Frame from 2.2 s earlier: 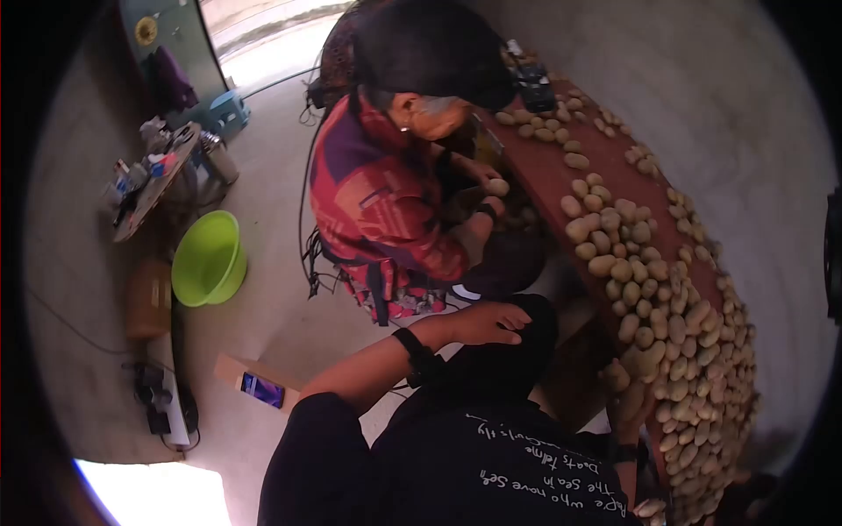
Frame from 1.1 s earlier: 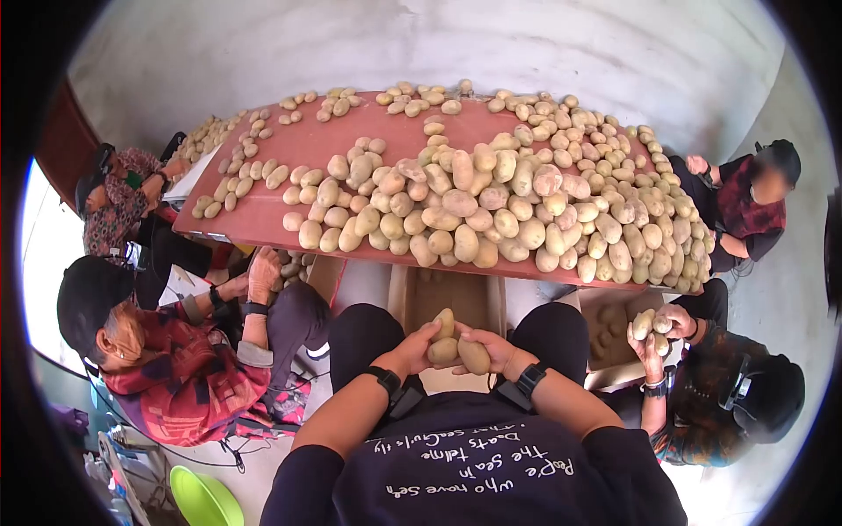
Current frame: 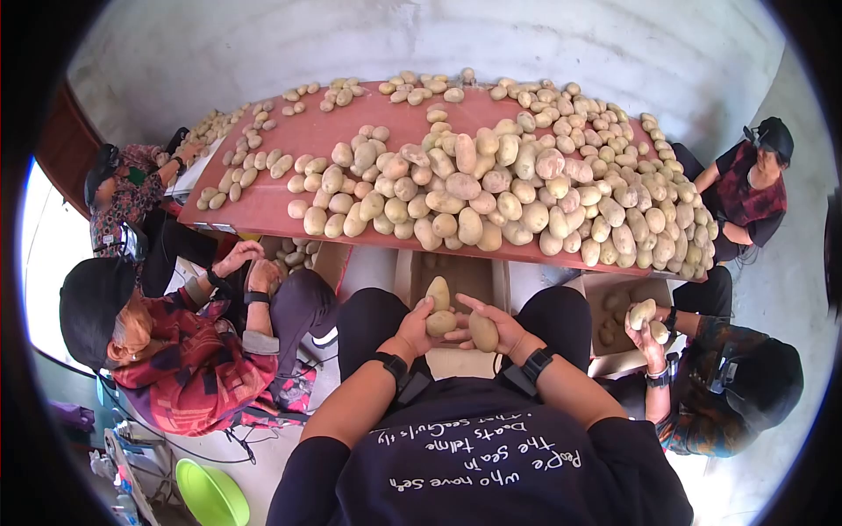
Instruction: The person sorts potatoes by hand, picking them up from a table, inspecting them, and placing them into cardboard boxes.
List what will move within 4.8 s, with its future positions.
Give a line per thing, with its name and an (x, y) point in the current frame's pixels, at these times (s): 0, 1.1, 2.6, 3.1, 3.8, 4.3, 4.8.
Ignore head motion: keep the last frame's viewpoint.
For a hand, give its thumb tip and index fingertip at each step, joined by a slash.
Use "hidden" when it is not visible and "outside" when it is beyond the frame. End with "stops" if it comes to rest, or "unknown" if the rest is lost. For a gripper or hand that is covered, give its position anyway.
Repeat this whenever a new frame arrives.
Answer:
oblong yellow potato: (438, 293) (380, 277) (393, 302) (390, 303) (394, 304) (435, 310) (461, 320)
round yellow potato: (441, 322) (384, 314) (389, 332) (386, 334) (388, 336) (410, 336) (383, 311)
left hand: (430, 299)/(444, 301) (369, 282)/(398, 280) (380, 307)/(402, 295) (377, 310)/(398, 296) (382, 313)/(402, 298) (421, 317)/(426, 295) (359, 297)/(389, 289)
right hand: (479, 305)/(457, 298) (480, 309)/(483, 299) (460, 360)/(456, 363) (457, 369)/(457, 364) (476, 363)/(478, 357) (438, 317)/(426, 300) (466, 319)/(457, 311)

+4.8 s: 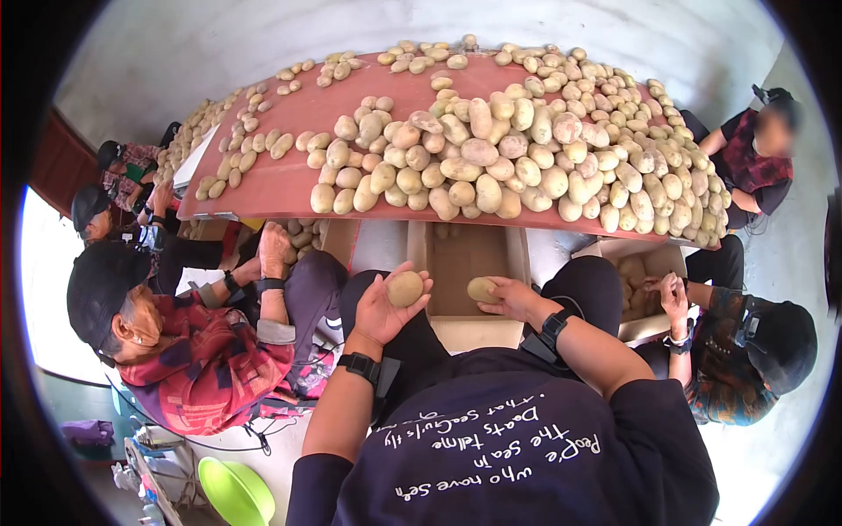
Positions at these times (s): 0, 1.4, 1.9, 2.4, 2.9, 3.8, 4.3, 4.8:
round yellow potato: (405, 288) (511, 217) (490, 246) (480, 286) (477, 302) (464, 309) hidden hidden
left hand: (379, 274)/(410, 264) (351, 280)/(384, 253) (337, 283)/(368, 248) (337, 276)/(372, 249) (337, 279)/(368, 249) (340, 281)/(372, 250) (341, 278)/(374, 251) (344, 276)/(375, 249)
right hand: (488, 290)/(478, 282) (533, 229)/(509, 180) (502, 239)/(483, 232) (477, 279)/(471, 270) (477, 294)/(468, 289) (481, 296)/(475, 297) (483, 254)/(476, 258) (483, 120)/(500, 107)

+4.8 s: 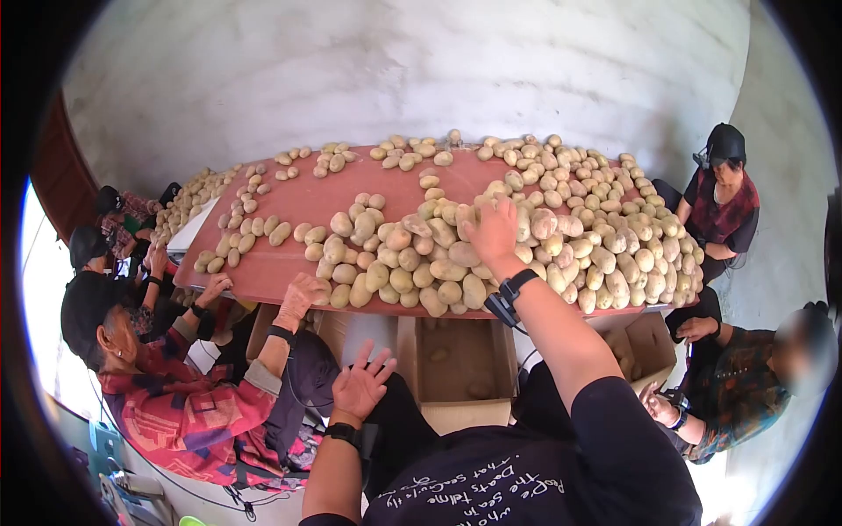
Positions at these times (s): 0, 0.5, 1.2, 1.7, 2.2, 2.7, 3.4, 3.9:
long pinkish potato: (466, 221) (464, 217) (493, 238) (482, 270) (474, 281) (456, 339) hidden hidden
right hand: (467, 225)/(482, 211) (458, 224)/(484, 203) (507, 231)/(486, 218) (493, 257)/(454, 249) (488, 266)/(453, 257) (461, 324)/(447, 319) (525, 240)/(525, 229) (534, 241)/(543, 207)

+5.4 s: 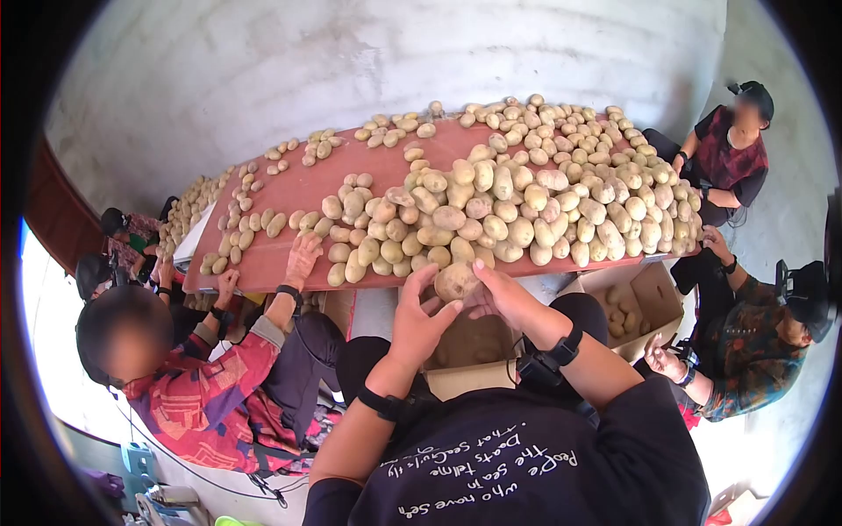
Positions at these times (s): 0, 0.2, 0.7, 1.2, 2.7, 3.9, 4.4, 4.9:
large blemished potato: (455, 281) (467, 288) (490, 301) (544, 325) (459, 318) (460, 318) (462, 318) (473, 276)
left hand: (458, 305)/(436, 269) (461, 312)/(454, 292) (478, 326)/(479, 316) (518, 344)/(517, 338) (456, 340)/(454, 338) (427, 341)/(425, 335) (410, 336)/(413, 336) (447, 330)/(447, 329)
right hand: (478, 260)/(455, 282) (484, 270)/(458, 292) (502, 288)/(477, 295) (550, 309)/(518, 319) (470, 307)/(455, 313) (480, 304)/(459, 309) (480, 304)/(461, 311) (489, 268)/(470, 271)

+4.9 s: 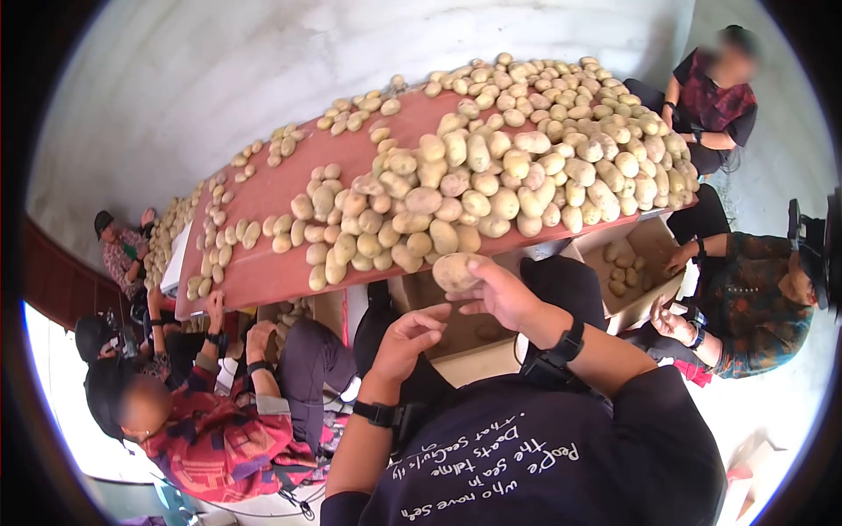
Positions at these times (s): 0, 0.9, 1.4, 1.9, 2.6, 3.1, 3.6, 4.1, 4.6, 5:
large blemished potato: (457, 272) (441, 336) (436, 339) (434, 339) (434, 338) (423, 319) (435, 312) (458, 287) (466, 316) hidden
left hand: (438, 331)/(437, 331) (420, 323)/(445, 314) (414, 326)/(439, 316) (412, 327)/(438, 315) (410, 328)/(435, 316) (400, 311)/(424, 302) (424, 304)/(432, 301) (367, 264)/(378, 267) (359, 217)/(339, 190) (368, 200)/(365, 168)

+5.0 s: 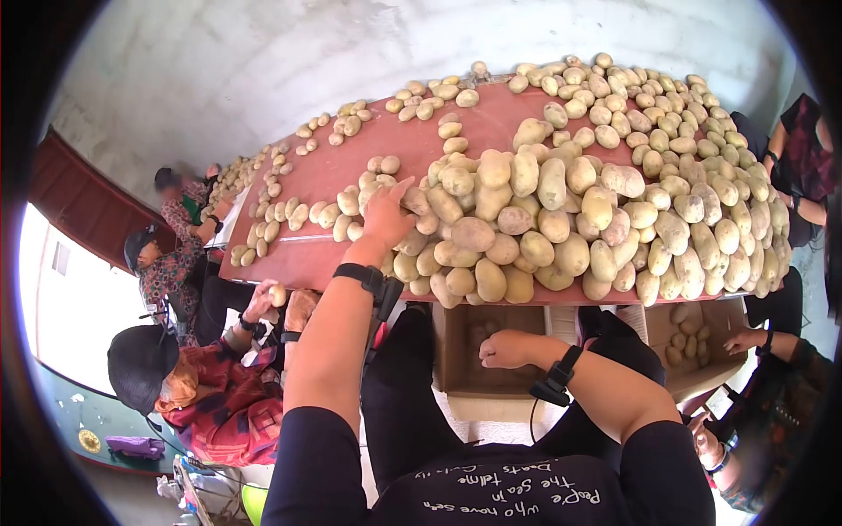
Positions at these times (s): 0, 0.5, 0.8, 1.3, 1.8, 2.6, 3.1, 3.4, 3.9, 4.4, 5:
long curved potato: (414, 200) (379, 188) (451, 308) (499, 341) (496, 351) hidden hidden hidden hidden hidden hidden
small orange-tan potato: (395, 218) (395, 218) (395, 218) (395, 218) (396, 216) (360, 225) (460, 343) (469, 336) (474, 344) (477, 338) (480, 338)
left hand: (410, 218)/(412, 179) (375, 194)/(385, 192) (449, 319)/(448, 313) (390, 264)/(388, 256) (403, 235)/(384, 208) (367, 218)/(360, 215) (464, 347)/(460, 338) (480, 341)/(461, 329) (483, 362)/(465, 331) (475, 347)/(473, 338) (482, 355)/(473, 325)
right hand: (484, 366)/(486, 362) (485, 361)/(486, 356) (479, 319)/(462, 326) (487, 344)/(489, 342) (492, 351)/(507, 354) (503, 363)/(506, 356) (479, 353)/(473, 353) (486, 342)/(471, 344) (479, 347)/(464, 337) (487, 343)/(472, 320) (495, 311)/(472, 323)

